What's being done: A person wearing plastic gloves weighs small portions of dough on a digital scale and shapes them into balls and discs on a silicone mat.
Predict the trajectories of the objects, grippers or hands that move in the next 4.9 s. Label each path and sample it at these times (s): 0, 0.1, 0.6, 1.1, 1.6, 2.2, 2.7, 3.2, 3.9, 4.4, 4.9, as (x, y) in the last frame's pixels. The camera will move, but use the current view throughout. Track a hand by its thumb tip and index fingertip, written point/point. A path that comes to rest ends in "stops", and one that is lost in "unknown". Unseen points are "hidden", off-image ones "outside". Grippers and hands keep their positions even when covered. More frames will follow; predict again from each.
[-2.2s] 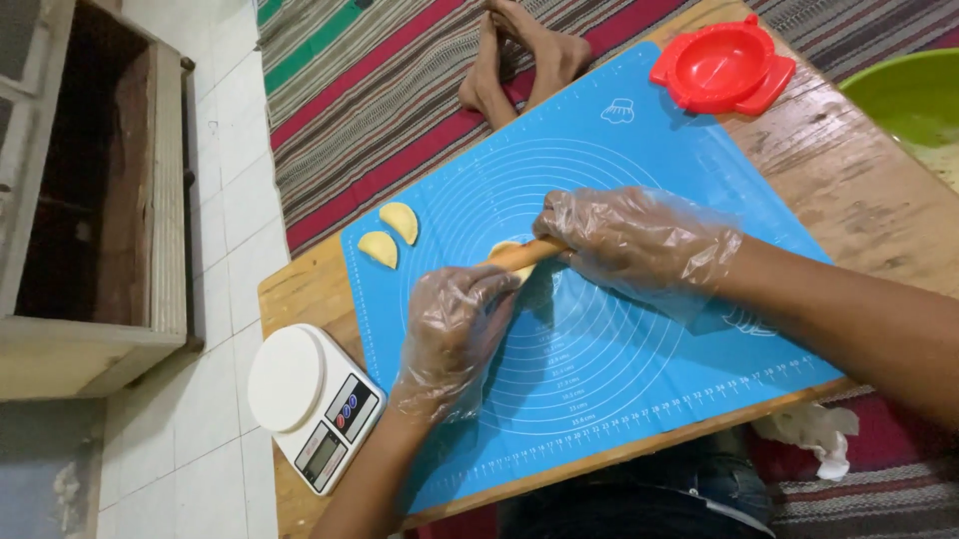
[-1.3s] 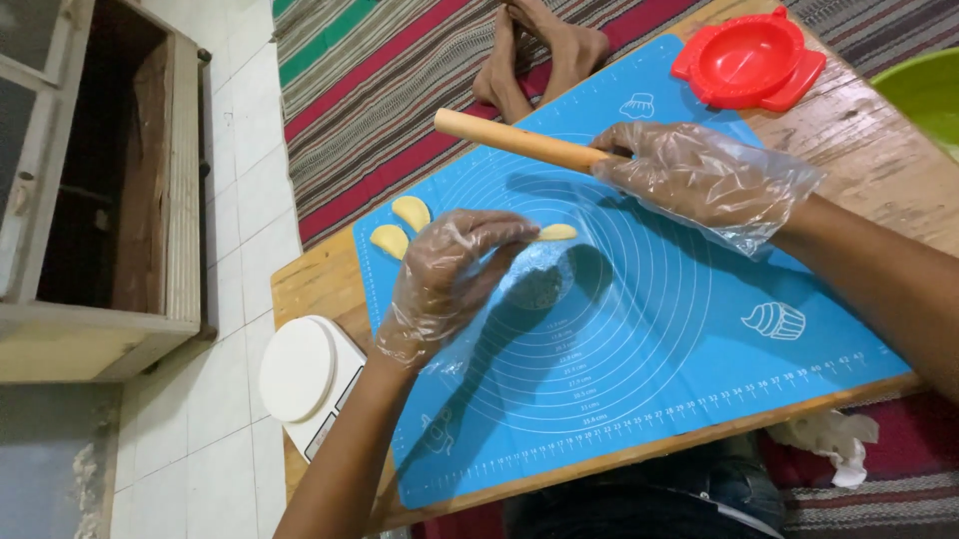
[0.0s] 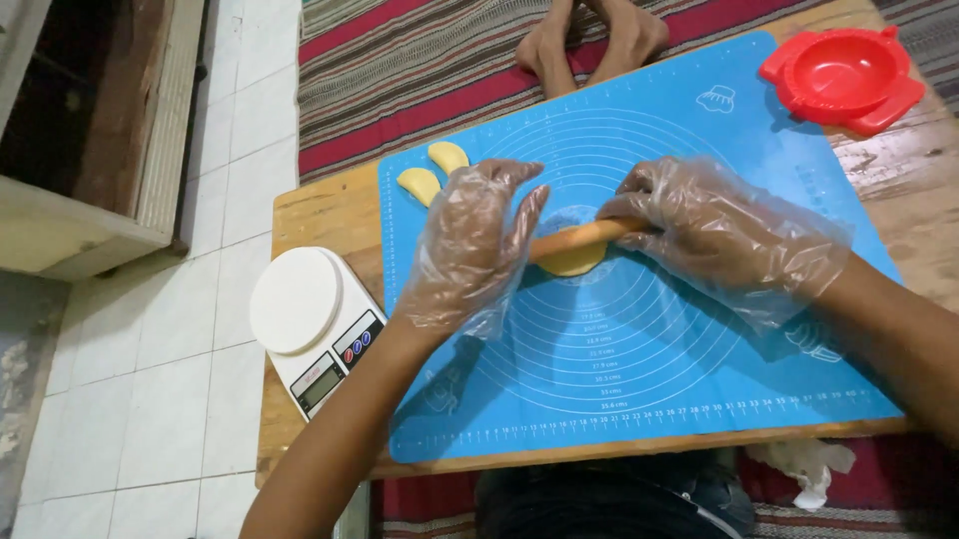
wooden rolling pin: (596, 232) (593, 238) (602, 217) (594, 236) (591, 243) (588, 269) (603, 281) (592, 253) (595, 222) (623, 200) (662, 165)
left hand: (542, 197)/(536, 173) (551, 201)/(538, 171) (564, 183)/(542, 144) (568, 190)/(535, 147) (573, 199)/(532, 148) (573, 239)/(536, 178) (583, 261)/(547, 202) (565, 207)/(522, 158) (563, 162)/(521, 108) (590, 150)/(573, 104) (583, 103)/(572, 61)
right hand: (628, 240)/(607, 219) (629, 243)/(602, 220) (605, 182)/(612, 154) (578, 205)/(573, 163) (581, 216)/(575, 163) (596, 255)/(588, 190) (607, 285)/(596, 213) (574, 218)/(574, 156) (561, 164)/(572, 112) unknown

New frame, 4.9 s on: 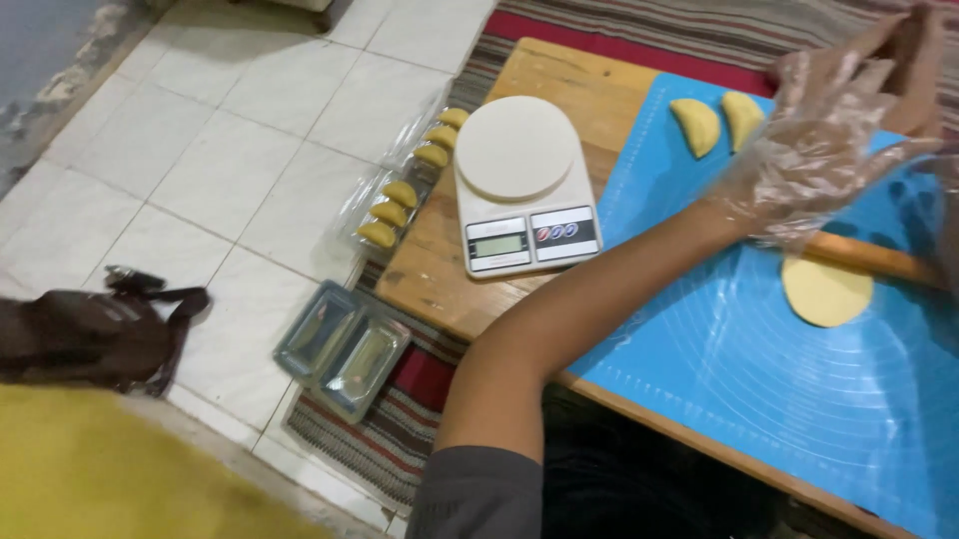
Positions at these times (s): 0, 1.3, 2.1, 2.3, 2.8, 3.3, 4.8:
wooden rolling pin: (884, 260) outside outside outside outside outside (875, 274)
flat yellow dough disc: (827, 281) (827, 281) (827, 281) (820, 261) (851, 260) (856, 245) (782, 256)
left hand: (883, 159)/(927, 114) (819, 238)/(807, 194) (789, 236)/(799, 180) (825, 238)/(826, 215) (870, 249)/(873, 228) (905, 230)/(872, 207) (877, 199)/(888, 149)
right hand: (879, 184)/(881, 172) outside outside outside outside outside outside

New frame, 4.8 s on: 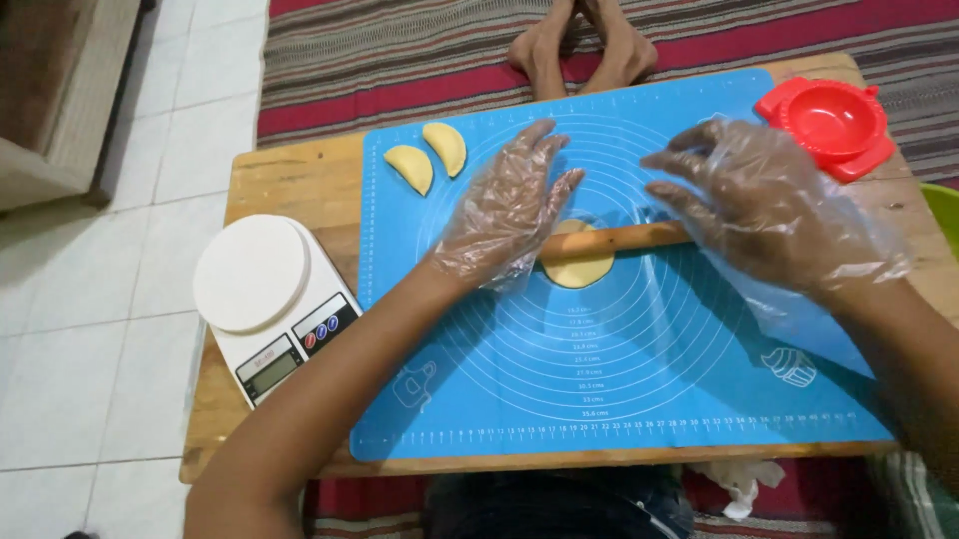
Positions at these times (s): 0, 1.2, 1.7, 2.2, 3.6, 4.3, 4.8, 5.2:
wooden rolling pin: (614, 240) (597, 248) (589, 250) (591, 253) (589, 202) (601, 201) (600, 184) (592, 193)
left hand: (578, 182)/(561, 139) (575, 201)/(537, 145) (576, 219)/(538, 158) (578, 241)/(543, 171) (565, 157)/(546, 100) (583, 158)/(540, 103) (566, 132)/(526, 84) (550, 114)/(536, 109)
right hand: (664, 197)/(656, 160) (599, 215)/(597, 160) (601, 229)/(599, 170) (603, 248)/(601, 192) (588, 139)/(594, 102) (594, 121)/(601, 92) (601, 96)/(609, 74) (622, 70)/(626, 74)

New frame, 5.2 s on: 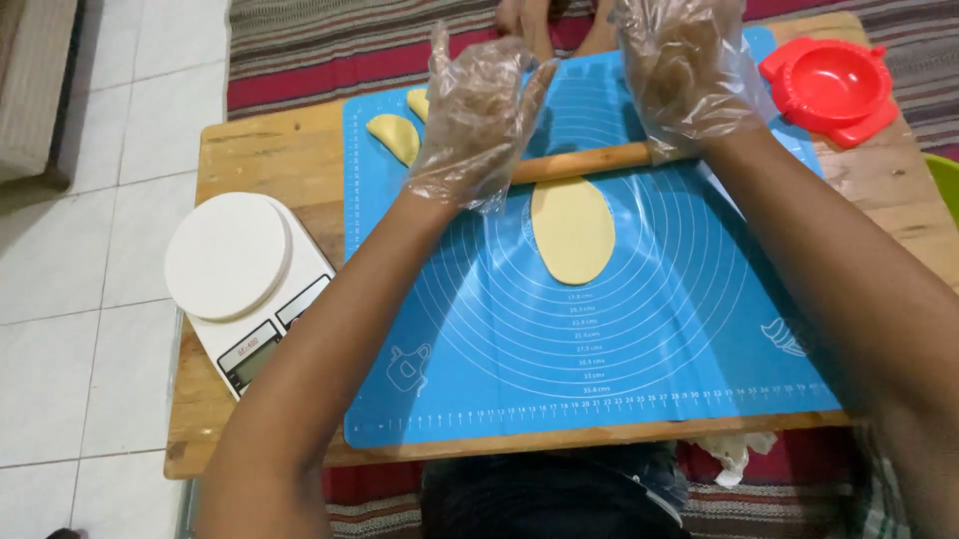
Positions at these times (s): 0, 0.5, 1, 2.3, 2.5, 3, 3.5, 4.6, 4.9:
wooden rolling pin: (590, 162) (582, 131) (650, 121) (665, 125) (665, 125) (665, 125) (665, 125) (569, 189) (573, 194)
flat yellow dough disc: (572, 228) (572, 228) (571, 204) (616, 162) (595, 200) (576, 197) (566, 198) (552, 189) (552, 189)
left hand: (549, 66)/(531, 59) (533, 175)/(519, 160) (550, 173)/(535, 174) (546, 137)/(534, 128) (511, 73)/(551, 139) (555, 186)/(531, 171) (528, 195)/(525, 181) (547, 125)/(530, 82) (539, 136)/(516, 87)
right hand: (632, 15)/(636, 20) (608, 131)/(596, 113) (674, 132)/(659, 96) (635, 190)/(582, 125) (616, 214)/(572, 161) (603, 219)/(579, 177) (587, 209)/(580, 166) (599, 201)/(570, 183) (595, 154)/(590, 127)

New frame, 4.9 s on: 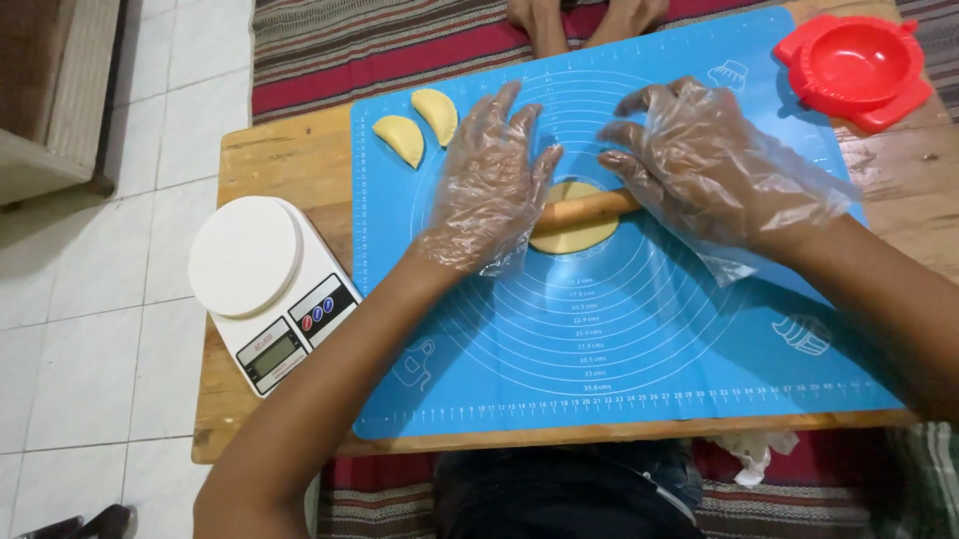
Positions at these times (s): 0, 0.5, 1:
left hand: (558, 155)/(534, 110) (573, 169)/(534, 96) (574, 181)/(536, 112)
right hand: (612, 170)/(607, 143) (594, 176)/(595, 114) (606, 188)/(603, 126)

